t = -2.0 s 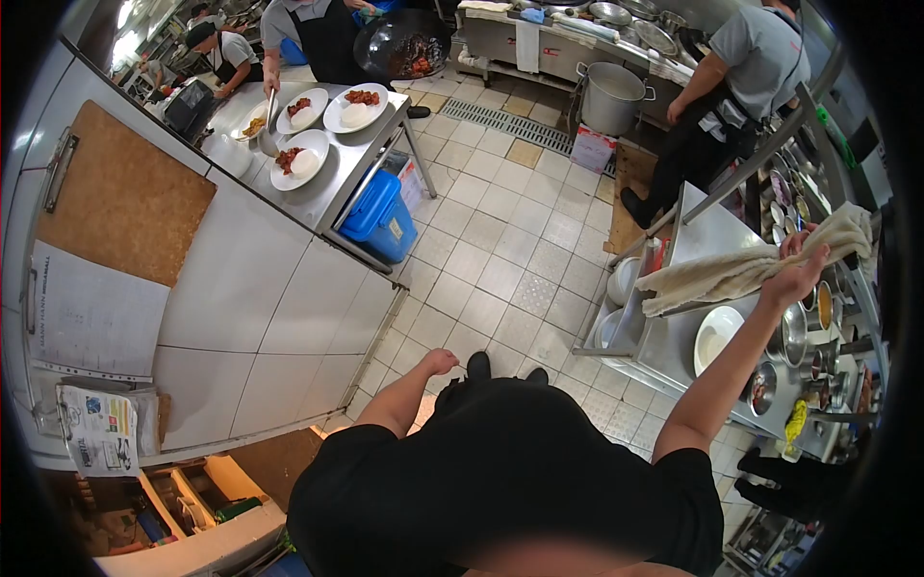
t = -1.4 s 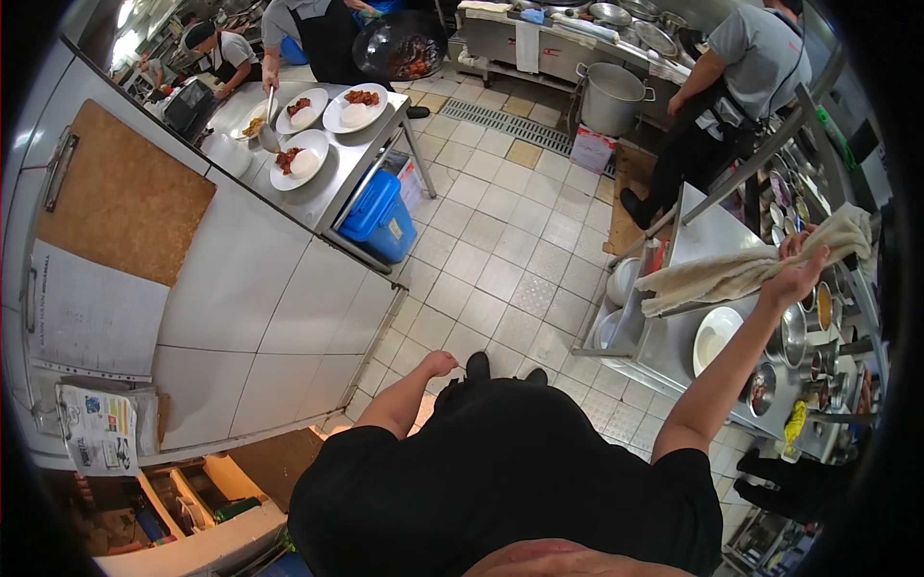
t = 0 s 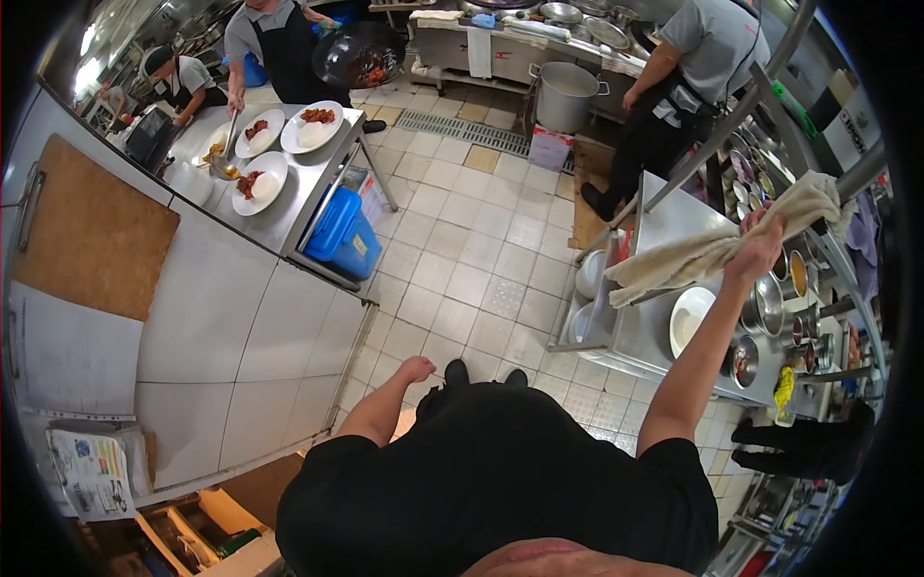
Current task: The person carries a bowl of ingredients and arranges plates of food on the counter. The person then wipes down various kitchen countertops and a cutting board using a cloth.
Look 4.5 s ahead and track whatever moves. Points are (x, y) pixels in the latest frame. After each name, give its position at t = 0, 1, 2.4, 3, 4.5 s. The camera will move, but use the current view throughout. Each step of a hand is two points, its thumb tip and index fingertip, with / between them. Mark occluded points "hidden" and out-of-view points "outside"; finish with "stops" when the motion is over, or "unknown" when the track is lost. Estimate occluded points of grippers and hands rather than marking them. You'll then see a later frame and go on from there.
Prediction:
left hand: (435, 368)/(430, 369) (437, 367)/(433, 367) (396, 364)/(395, 365) (387, 345)/(386, 348) (674, 332)/(672, 324)
right hand: (779, 217)/(766, 201) (769, 214)/(764, 201) (770, 214)/(765, 206) (744, 176)/(751, 169) (738, 380)/(731, 382)

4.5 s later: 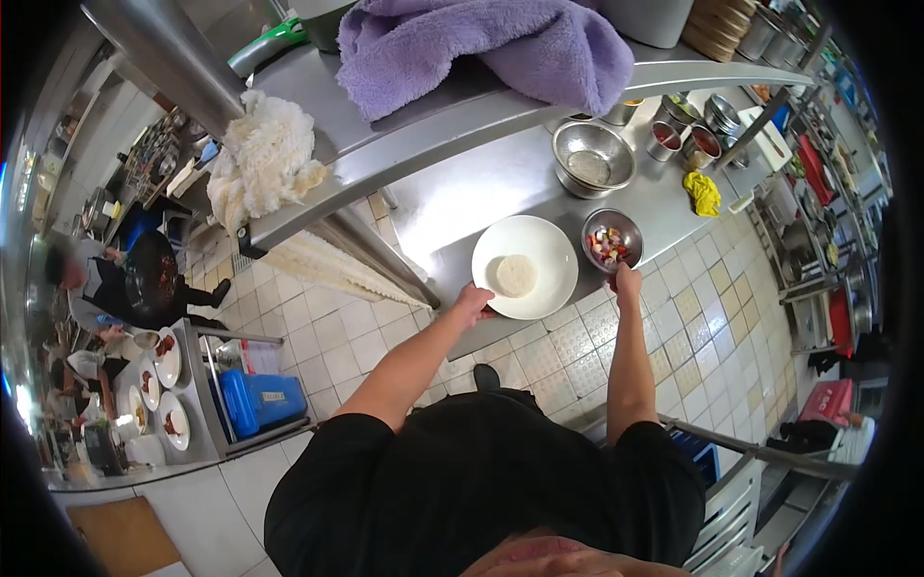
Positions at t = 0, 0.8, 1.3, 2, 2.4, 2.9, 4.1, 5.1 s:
small steel bowl: (611, 239) (466, 332) (323, 400) (224, 432) (201, 424) (196, 423) (185, 414) (154, 373)
white plate with plain rice: (524, 267) (454, 367) (337, 425) (249, 453) (226, 438) (219, 440) (217, 430) (213, 441)
left hand: (494, 294)/(492, 285) (436, 390)/(443, 373) (346, 444)/(349, 427) (271, 476)/(269, 460) (251, 463)/(251, 449) (242, 464)/(243, 449) (239, 452)/(238, 438) (239, 467)/(239, 453)
right hand: (622, 262)/(617, 268) (511, 317)/(514, 322) (359, 370)/(373, 373) (289, 377)/(303, 374) (353, 353)/(362, 343) (291, 376)/(298, 375) (197, 390)/(198, 380) (168, 353)/(169, 355)

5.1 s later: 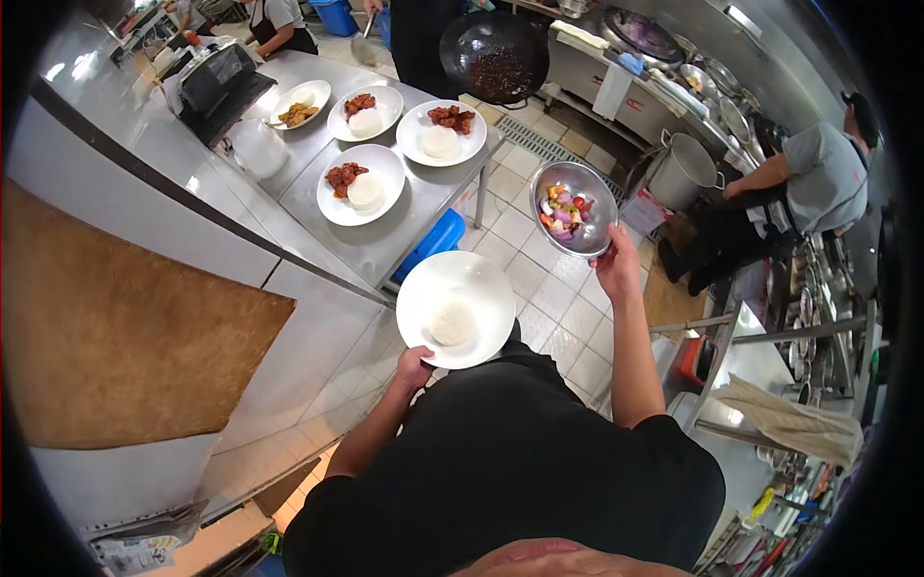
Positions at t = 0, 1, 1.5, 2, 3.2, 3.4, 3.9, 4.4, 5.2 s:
small steel bowl: (573, 208) (603, 121) (563, 37) (536, 23) (622, 416) (652, 503) (726, 479) (748, 455) hidden
white plate with plain rice: (455, 309) (449, 278) (453, 267) (457, 263) (486, 274) (517, 290) (580, 323) (547, 308) (401, 207)
left hand: (431, 352)/(436, 331) (436, 324)/(437, 305) (446, 313)/(445, 297) (457, 306)/(449, 295) (455, 313)/(462, 295) (480, 324)/(489, 306) (553, 365)/(554, 341) (530, 359)/(526, 334) (400, 254)/(398, 242)
right hand: (614, 225)/(608, 226) (637, 150)/(637, 156) (576, 47)/(578, 49) (547, 41)/(548, 38) (628, 438)/(633, 443) (644, 525)/(644, 530) (718, 492)/(718, 486) (698, 444)/(684, 450) (469, 137)/(464, 153)

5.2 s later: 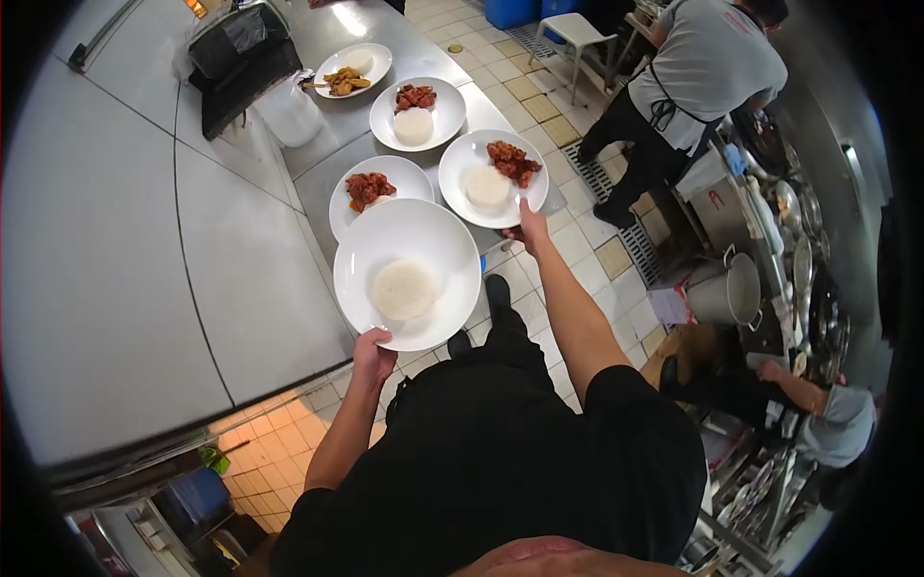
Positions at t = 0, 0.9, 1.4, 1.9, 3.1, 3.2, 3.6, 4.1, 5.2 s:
white plate with plain rice: (407, 274) (389, 173) (392, 176) (383, 174) (385, 199) (381, 205) (367, 235) (371, 245) (462, 174)
white plate with rice and red meat: (492, 177) (465, 43) (382, 18) (356, 22) stops
white plate with rice and red meat: (417, 114) (417, 114) (417, 114) (417, 114) (425, 84) stops
white plate with rice and red meat: (380, 195) (380, 195) (380, 195) (380, 195) (380, 195) (380, 195) (378, 203) (364, 180) (355, 132)
left hand: (386, 335)/(392, 311) (391, 216)/(388, 206) (398, 203)/(393, 202) (395, 192)/(389, 197) (395, 243)/(386, 234) (392, 249)/(384, 239) (382, 281)/(374, 270) (387, 293)/(376, 278) (428, 196)/(430, 199)
right hand: (523, 199)/(510, 213) (498, 44)/(495, 51) (403, 15)/(400, 22) (381, 19)/(381, 30) (460, 65)/(463, 66) (469, 65)/(470, 70) (410, 181)/(415, 194) (400, 155)/(401, 164) (505, 144)/(503, 147)

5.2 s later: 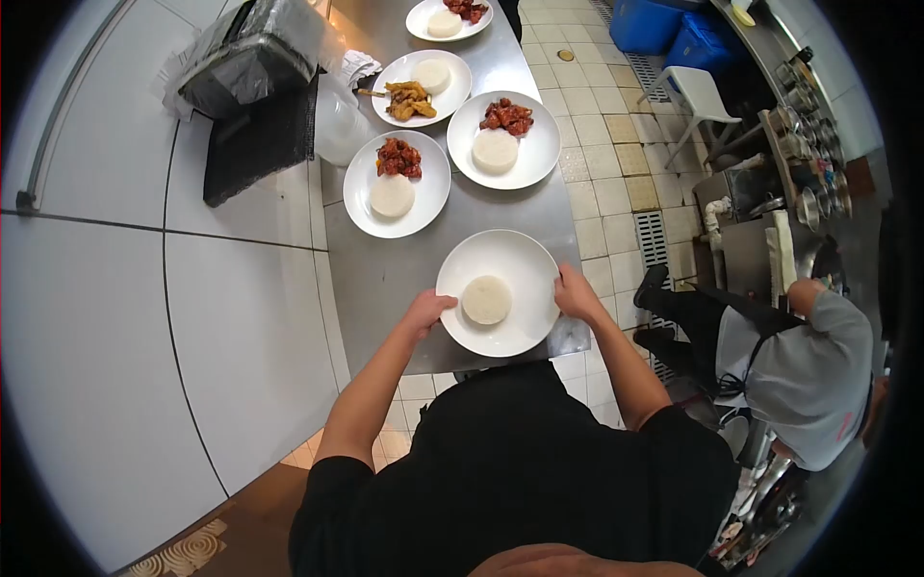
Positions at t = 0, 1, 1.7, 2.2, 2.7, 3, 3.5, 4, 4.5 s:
white plate with rice and red meat: (502, 140) (506, 135) (503, 100) (505, 60) (497, 46) (489, 35) (475, 24) stops
white plate with rice and red meat: (396, 183) (396, 183) (396, 183) (396, 183) (396, 183) (396, 183) (396, 183) (401, 183) (458, 152)
left hand: (454, 302)/(457, 298) (441, 132)/(438, 135) (422, 111)/(419, 113) (417, 110)/(415, 114) (414, 112)/(412, 117) (414, 113)/(412, 117) (407, 97)/(405, 99) (376, 223)/(379, 225) (429, 193)/(431, 187)
right hand: (560, 278)/(557, 275) (548, 171)/(549, 163) (544, 130)/(542, 128) (542, 85)/(541, 83) (535, 67)/(530, 67) (527, 54)/(522, 54) (512, 37)/(514, 38) (575, 134)/(575, 128) (510, 167)/(515, 165)

